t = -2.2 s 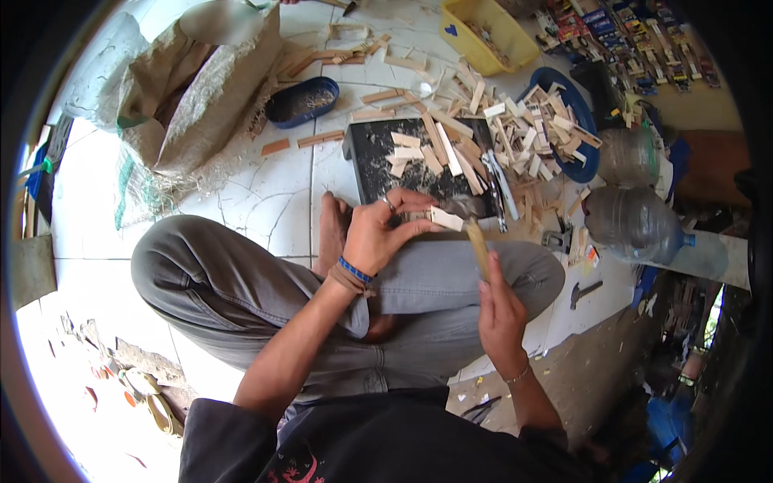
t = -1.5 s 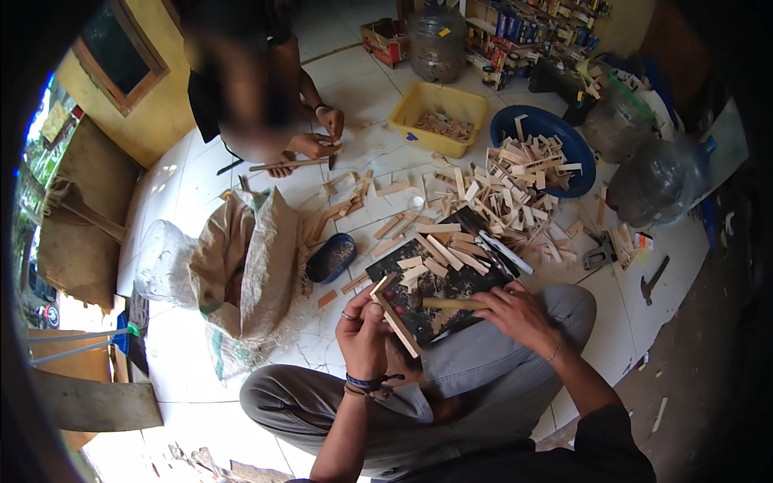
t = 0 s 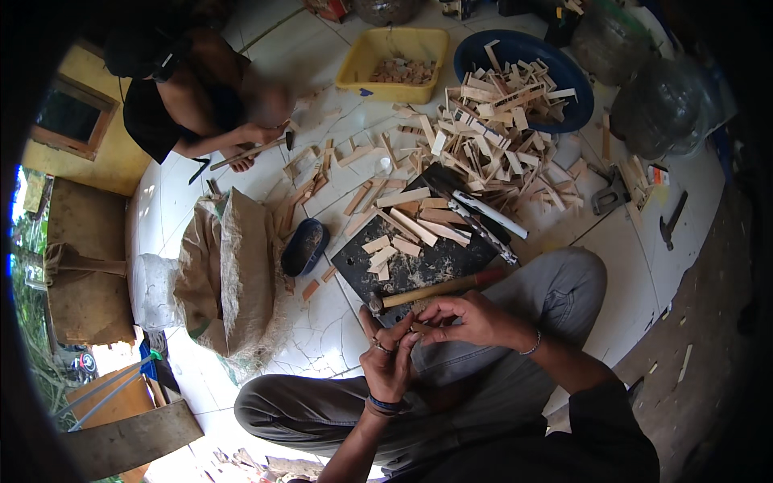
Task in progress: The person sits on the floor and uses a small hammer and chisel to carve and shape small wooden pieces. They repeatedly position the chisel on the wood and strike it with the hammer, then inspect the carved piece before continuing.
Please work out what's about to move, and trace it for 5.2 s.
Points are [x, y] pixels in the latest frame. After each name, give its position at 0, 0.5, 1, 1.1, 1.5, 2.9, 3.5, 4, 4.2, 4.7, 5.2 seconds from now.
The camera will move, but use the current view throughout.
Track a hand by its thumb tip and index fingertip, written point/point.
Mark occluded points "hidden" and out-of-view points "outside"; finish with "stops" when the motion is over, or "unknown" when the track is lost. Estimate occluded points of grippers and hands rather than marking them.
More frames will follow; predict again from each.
joined wooden slat frame: [413, 328] [414, 327] [406, 327] [396, 320] [385, 333] [389, 344] [402, 327] [345, 326] [340, 320] [409, 312] [421, 306]
short pale wooden slat: hidden hidden hidden hidden [407, 244] [405, 334] [414, 306] [416, 294] [431, 284] [441, 287] [441, 305]
left hand: [415, 335]/[412, 322] [413, 332]/[411, 315] [405, 329]/[398, 312] [398, 328]/[385, 310] [391, 344]/[360, 313] [389, 361]/[373, 327] [386, 382]/[404, 362] [334, 331]/[310, 301] [332, 327]/[313, 300] [406, 327]/[399, 307] [423, 327]/[412, 309]
right hand: [428, 341]/[421, 319] [428, 339]/[419, 318] [421, 322]/[413, 301] [416, 293]/[410, 271] [418, 257]/[420, 245] [422, 350]/[413, 322] [433, 312]/[423, 307] [429, 299]/[422, 284] [445, 285]/[435, 272] [454, 287]/[445, 279] [442, 307]/[432, 299]

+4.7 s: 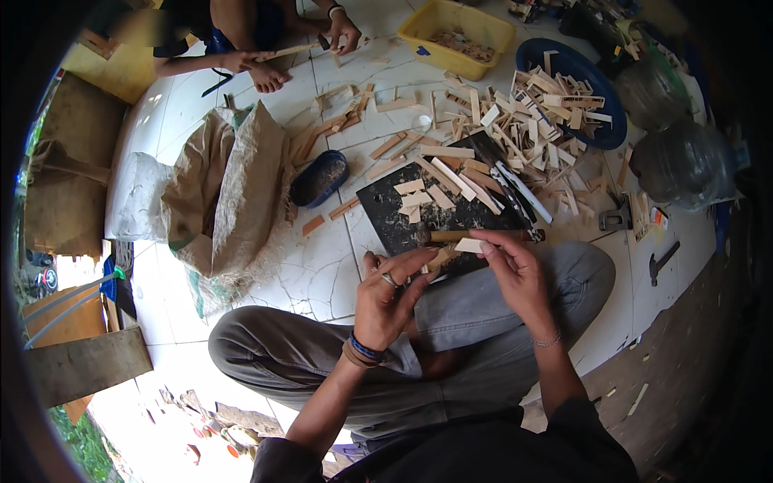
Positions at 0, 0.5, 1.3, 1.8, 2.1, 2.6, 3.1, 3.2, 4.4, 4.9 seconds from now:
joined wooden slat frame: [435, 262] [444, 261] [455, 276] [462, 280] [449, 280] [444, 269] stops
short pale wooden slat: [470, 245] [467, 263] [464, 268] [468, 272] [469, 275] [458, 274] [452, 274] [451, 273] [458, 260] [452, 263]
left hand: [426, 278]/[427, 254] [439, 283]/[434, 262] [454, 295]/[450, 274] [455, 297]/[451, 271] [423, 259]/[418, 237] [399, 197]/[400, 190] [381, 178]/[381, 167] [384, 183]/[382, 170] [425, 265]/[426, 254] [430, 271]/[431, 260]
right hand: [484, 247]/[475, 238] [469, 264]/[459, 255] [463, 266]/[460, 264] [468, 266]/[465, 269] [466, 270]/[464, 271] [455, 272]/[452, 273] [449, 273]/[443, 269] [449, 271]/[444, 269] [456, 258]/[451, 256] [452, 259]/[446, 258]

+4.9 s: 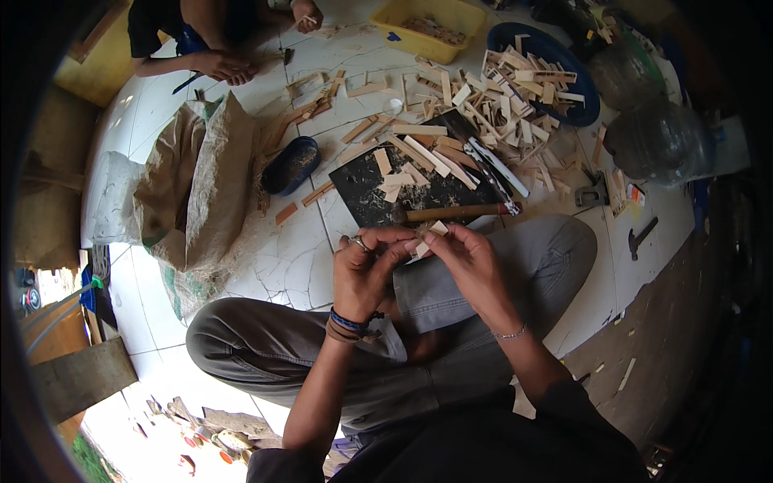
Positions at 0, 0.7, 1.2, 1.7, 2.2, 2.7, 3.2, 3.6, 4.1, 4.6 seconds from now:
wooden-handled hammer with red grip: [453, 213] [453, 213] [453, 213] [453, 213] [447, 217] [495, 239] [489, 265] [500, 264] [491, 261] [466, 228]
short pale wooden slat: [430, 239] [427, 237] [426, 235] [423, 237] [424, 237] [436, 238] [438, 235] [438, 237] [436, 244] [446, 235]
left hand: [409, 248]/[408, 237] [402, 247]/[401, 244] [401, 252]/[407, 246] [398, 253]/[406, 248] [406, 256]/[381, 220] [415, 257]/[393, 231] [421, 253]/[403, 232] [424, 253]/[403, 234] [428, 256]/[403, 236] [430, 264]/[409, 236]
right hand: [430, 235]/[423, 235] [423, 235]/[422, 238] [420, 238]/[416, 235] [445, 220]/[439, 213] [456, 227]/[455, 210] [511, 262]/[499, 221] [518, 286]/[497, 257] [515, 286]/[497, 256] [503, 283]/[500, 245] [443, 236]/[448, 245]

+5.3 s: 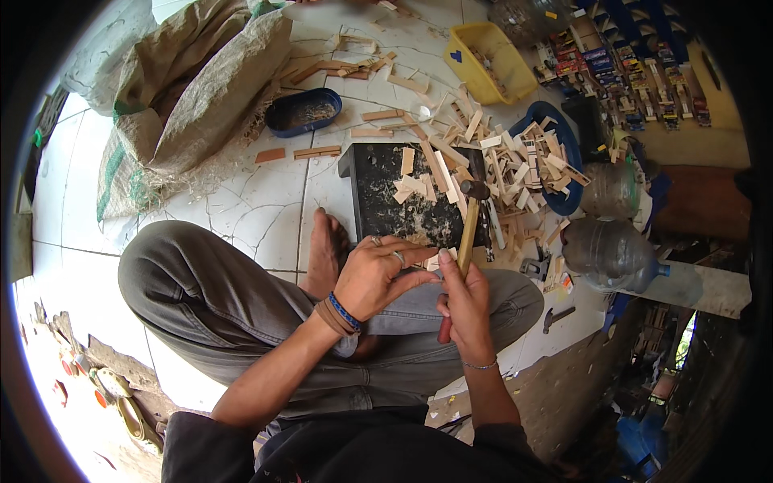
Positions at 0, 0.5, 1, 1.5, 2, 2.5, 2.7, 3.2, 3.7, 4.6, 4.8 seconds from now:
wooden-handled hammer with red grip: [465, 251] [464, 250] [463, 252] [469, 304] [468, 299] [465, 302] [495, 284] [461, 243] [460, 243] [472, 246] [471, 292]
left hand: [430, 283]/[429, 253] [430, 270]/[425, 254] [423, 270]/[424, 263] [423, 270]/[422, 263] [421, 270]/[421, 261] [422, 270]/[420, 262] [420, 266]/[419, 259] [421, 278]/[417, 249] [416, 275]/[416, 254] stops
right hand: [445, 252]/[439, 264] [443, 253]/[438, 263] [449, 256]/[443, 265] [472, 333]/[481, 298] [466, 326]/[479, 293] [466, 326]/[485, 296] [479, 295]/[496, 267] [444, 244]/[439, 257] [442, 246]/[436, 254] [457, 260]/[456, 251] [470, 310]/[481, 275]

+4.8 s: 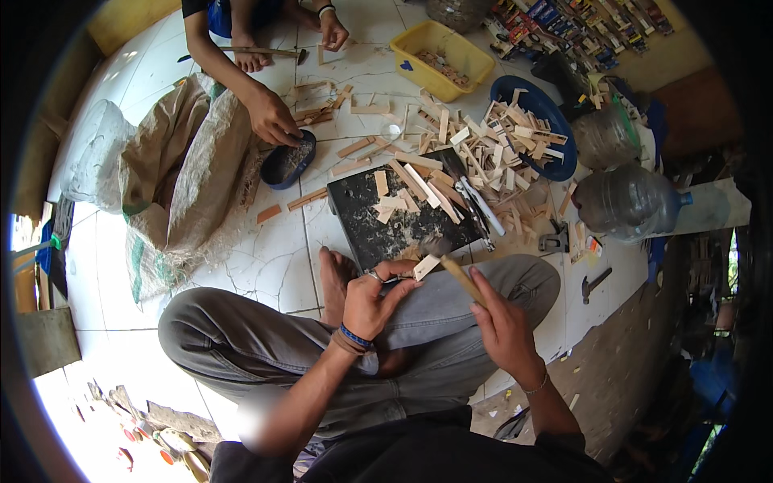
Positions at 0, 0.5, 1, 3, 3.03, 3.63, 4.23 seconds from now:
wooden-handled hammer with red grip: [470, 287] [465, 297] [504, 311] [436, 252] [436, 250] [439, 243] [439, 243]
joined wooden slat frame: [417, 272] [414, 270] [417, 268] [355, 258] [353, 256] [393, 257] [550, 132]
short pale wooden slat: [426, 266] [425, 265] [429, 262] [383, 267] [381, 265] hidden hidden
left hand: [416, 285]/[409, 269] [414, 284]/[408, 269] [414, 284]/[408, 270] [325, 240]/[319, 225] [321, 239]/[316, 225] [351, 244]/[346, 243] [363, 240]/[364, 215]
right hand: [474, 304]/[475, 268] [476, 324]/[474, 291] [479, 326]/[489, 297] [443, 263]/[436, 244] [441, 261]/[434, 242] [410, 285]/[411, 258] [550, 147]/[545, 149]

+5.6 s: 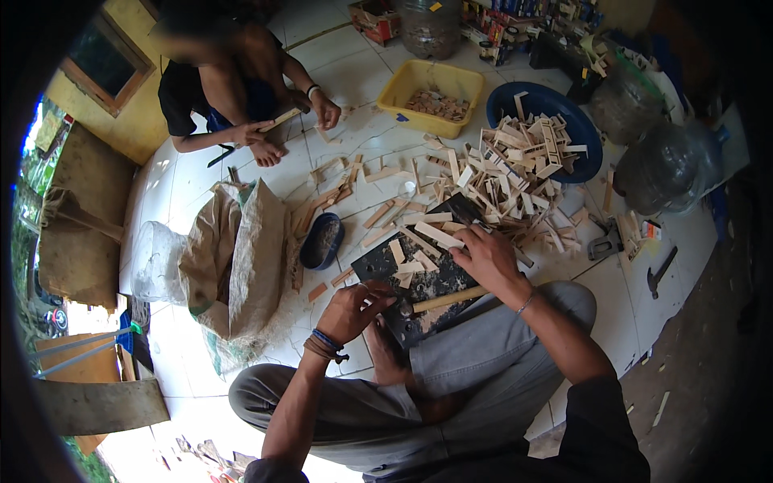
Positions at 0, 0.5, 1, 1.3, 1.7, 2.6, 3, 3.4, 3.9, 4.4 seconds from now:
long wooden slats: [440, 235] [417, 317] [350, 293] [363, 304] [367, 303] [350, 302] [378, 309] [363, 304] [360, 309] [361, 312]
bunch of short wooden slats: [413, 266] [413, 266] [409, 270] [412, 273] [430, 256] [396, 285] [402, 297] [386, 299] [390, 302] [392, 306]
left hand: [390, 303]/[389, 291] [416, 334]/[415, 300] [359, 294]/[352, 275] [385, 299]/[378, 282] [391, 298]/[385, 285] [371, 292]/[369, 278] [394, 303]/[400, 295] [372, 295]/[381, 297] [383, 298]/[371, 276] [385, 302]/[370, 279]
right hand: [456, 251]/[460, 234] [428, 324]/[422, 301] [421, 274]/[417, 260] [417, 282]/[417, 267] [422, 266]/[424, 251] [400, 284]/[393, 280] [400, 287]/[395, 266] [387, 316]/[383, 259] [397, 325]/[379, 275] [399, 330]/[382, 288]

